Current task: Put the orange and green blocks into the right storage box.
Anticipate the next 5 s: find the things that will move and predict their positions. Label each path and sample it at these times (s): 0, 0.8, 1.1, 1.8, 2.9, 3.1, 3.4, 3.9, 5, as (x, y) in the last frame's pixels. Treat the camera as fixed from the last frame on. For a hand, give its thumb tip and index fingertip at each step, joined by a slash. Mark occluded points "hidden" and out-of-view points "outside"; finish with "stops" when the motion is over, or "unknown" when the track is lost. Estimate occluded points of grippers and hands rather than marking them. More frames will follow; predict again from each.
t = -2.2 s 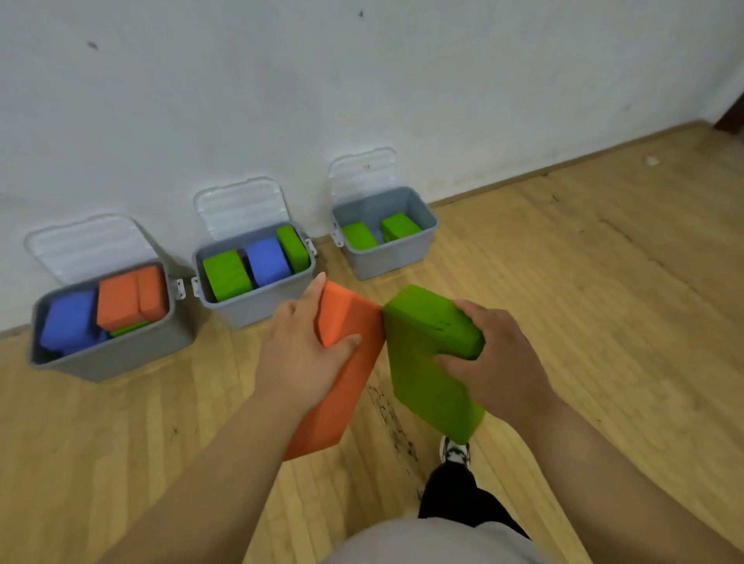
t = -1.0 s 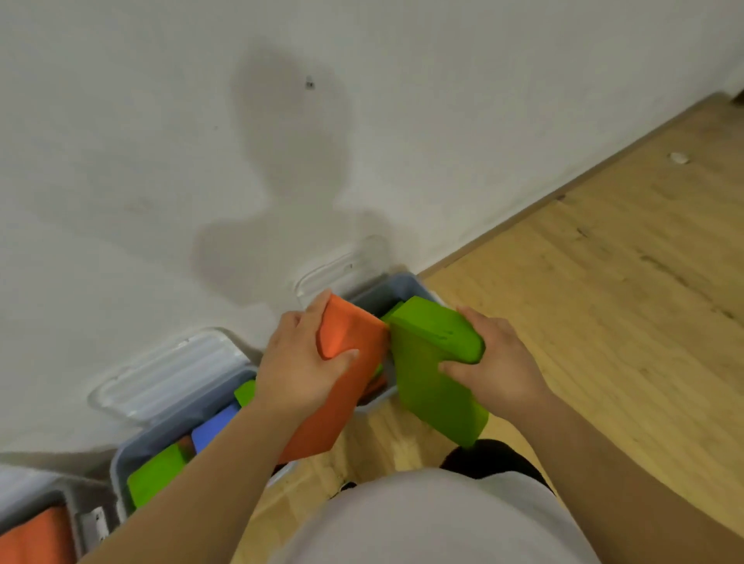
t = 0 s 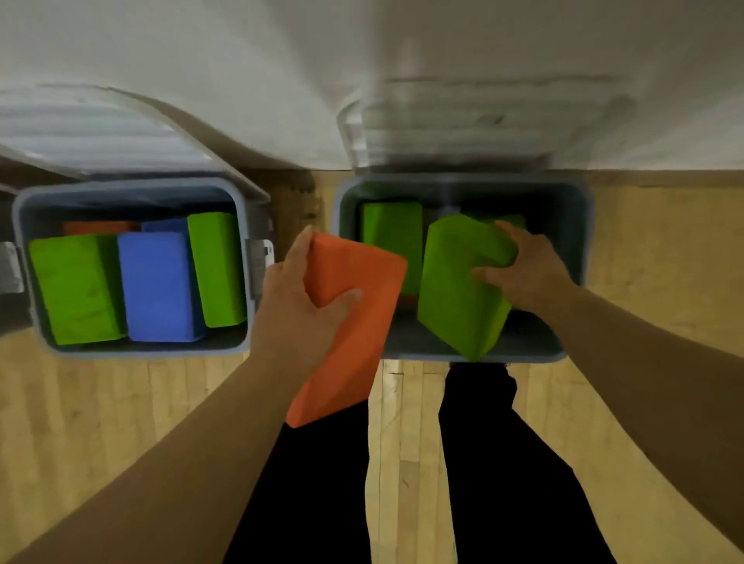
orange foam block: (346, 326) (436, 289) (397, 262) (328, 408) hidden hidden hidden hidden hidden
green foam block: (465, 285) (524, 258) (524, 258) (524, 258) hidden hidden hidden hidden hidden
left hand: (356, 284)/(302, 221) (432, 252)/(393, 211) (388, 247)/(352, 208) (263, 563)/(168, 478) outside outside outside outside outside
right hand: (470, 274)/(494, 226) (445, 307)/(482, 249) (414, 288)/(441, 239) (405, 548)/(400, 404) outside outside outside outside outside

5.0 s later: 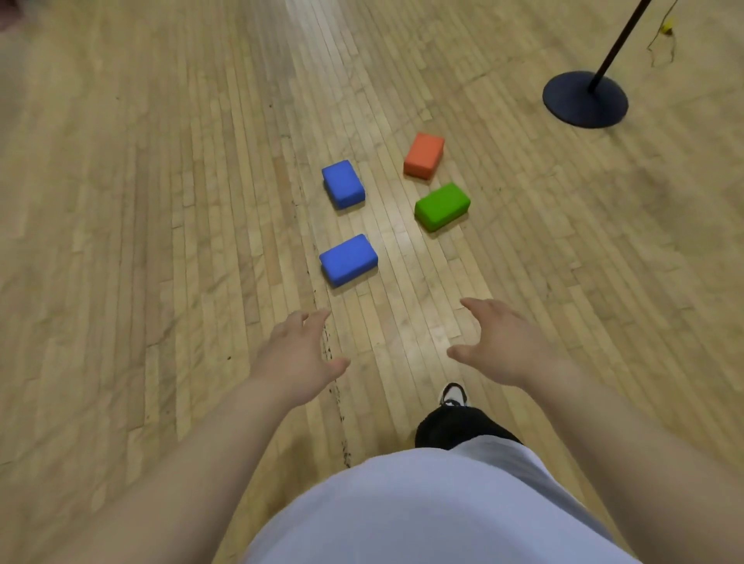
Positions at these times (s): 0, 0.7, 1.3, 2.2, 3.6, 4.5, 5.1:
orange foam block: (423, 155) (423, 155) (423, 155) (421, 154) (415, 192) (549, 16) outside
green foam block: (442, 206) (442, 206) (442, 206) (442, 206) (436, 174) outside (713, 67)
left hand: (349, 354)/(323, 304) (398, 138)/(378, 124) (395, 97)/(371, 96) (424, 157)/(402, 169) (420, 189)/(392, 192) (548, 17)/outside outside
right hand: (449, 346)/(464, 294) (455, 119)/(458, 98) (427, 76)/(415, 69) (428, 147)/(410, 139) (425, 175)/(399, 175) outside (693, 101)/(738, 104)

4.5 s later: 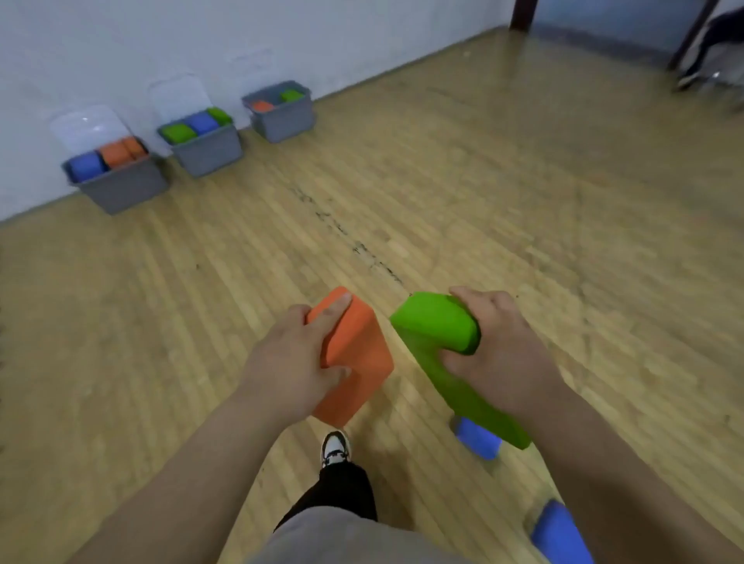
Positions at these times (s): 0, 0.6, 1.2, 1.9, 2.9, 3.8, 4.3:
orange foam block: (351, 355) (229, 136) (283, 79) (270, 34) (271, 5) (255, 27) (268, 71)
green foam block: (448, 358) (284, 121) (316, 58) (295, 19) outside (275, 24) (291, 79)
left hand: (351, 365)/(341, 286) (230, 134)/(205, 71) (281, 71)/(259, 38) (270, 29)/(257, 4) outside (254, 23)/(249, 17) (267, 68)/(263, 65)
right hand: (440, 355)/(451, 288) (286, 123)/(292, 77) (322, 64)/(318, 37) (299, 23)/(301, 2) outside (275, 22)/(275, 20) (289, 74)/(286, 75)

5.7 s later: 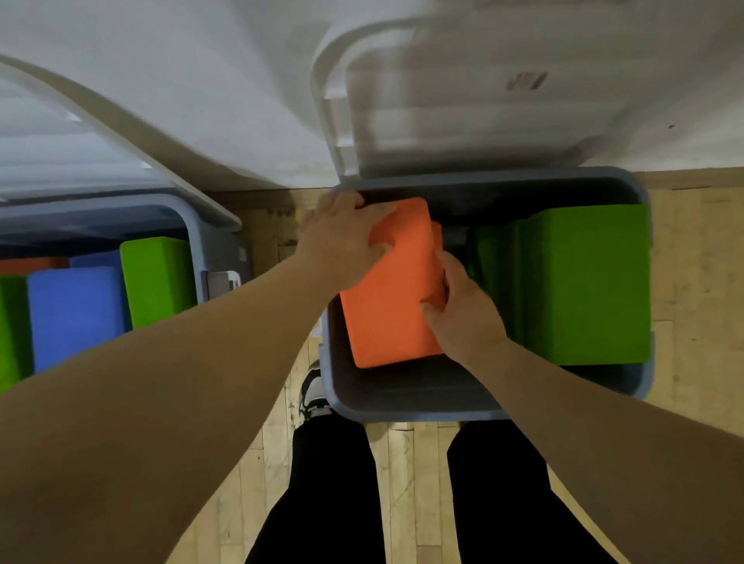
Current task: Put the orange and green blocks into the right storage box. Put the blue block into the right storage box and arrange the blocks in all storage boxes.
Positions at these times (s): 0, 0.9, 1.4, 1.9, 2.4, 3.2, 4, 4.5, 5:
orange foam block: (392, 283) (376, 263) stops

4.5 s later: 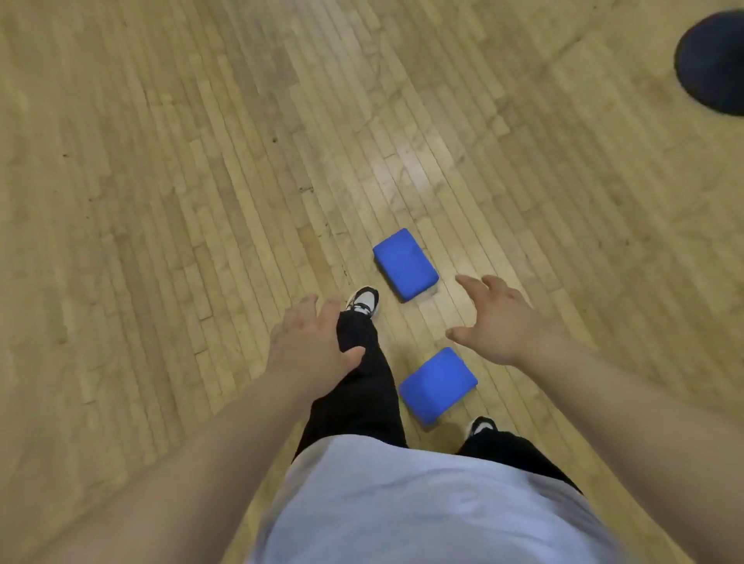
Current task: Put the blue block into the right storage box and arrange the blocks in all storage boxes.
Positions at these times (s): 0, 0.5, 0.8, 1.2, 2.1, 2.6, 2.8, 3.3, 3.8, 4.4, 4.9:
blue foam block: (406, 264) (402, 260) (403, 272) (415, 324) outside hidden hidden hidden hidden hidden hidden
blue foam block: (438, 385) (438, 385) (438, 385) (433, 381) outside hidden hidden hidden hidden hidden hidden
left hand: (364, 343)/(335, 291) (388, 252)/(383, 227) (392, 260)/(389, 242) (419, 319)/(432, 303) outside unknown
right hand: (449, 330)/(462, 273) (409, 271)/(431, 252) (407, 284)/(432, 272) (435, 370)/(464, 350) outside unknown

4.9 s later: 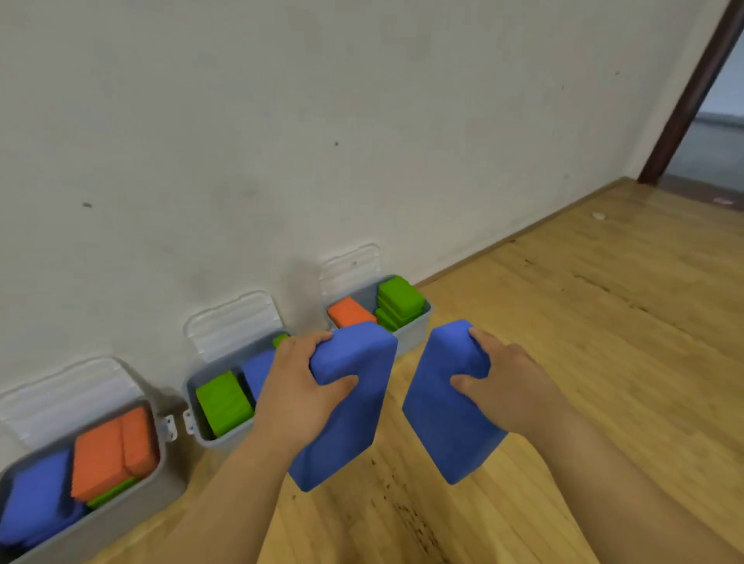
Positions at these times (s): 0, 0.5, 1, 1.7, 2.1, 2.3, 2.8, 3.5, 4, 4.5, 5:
green foam block: (401, 297) (401, 297) (401, 297) (401, 297) (401, 297) (401, 297) (401, 297) (399, 296) (384, 296) (380, 294) (377, 294)
blue foam block: (346, 401) (358, 300) (352, 274) (358, 307) stops
blue foam block: (451, 401) (425, 289) (398, 262) (382, 298) (383, 303) (385, 309) (384, 323) stops
left hand: (352, 378)/(330, 334) (359, 287)/(338, 270) (348, 264)/(339, 258) (367, 300)/(357, 293) stops
right hand: (454, 375)/(472, 324) (424, 277)/(427, 253) (400, 257)/(408, 242) (383, 297)/(386, 285) (382, 306)/(384, 294) (382, 313)/(383, 300) (385, 329)/(381, 315) (395, 301)/(406, 284) (391, 301)/(395, 279) (384, 284)/(389, 274) (376, 289)/(380, 274)

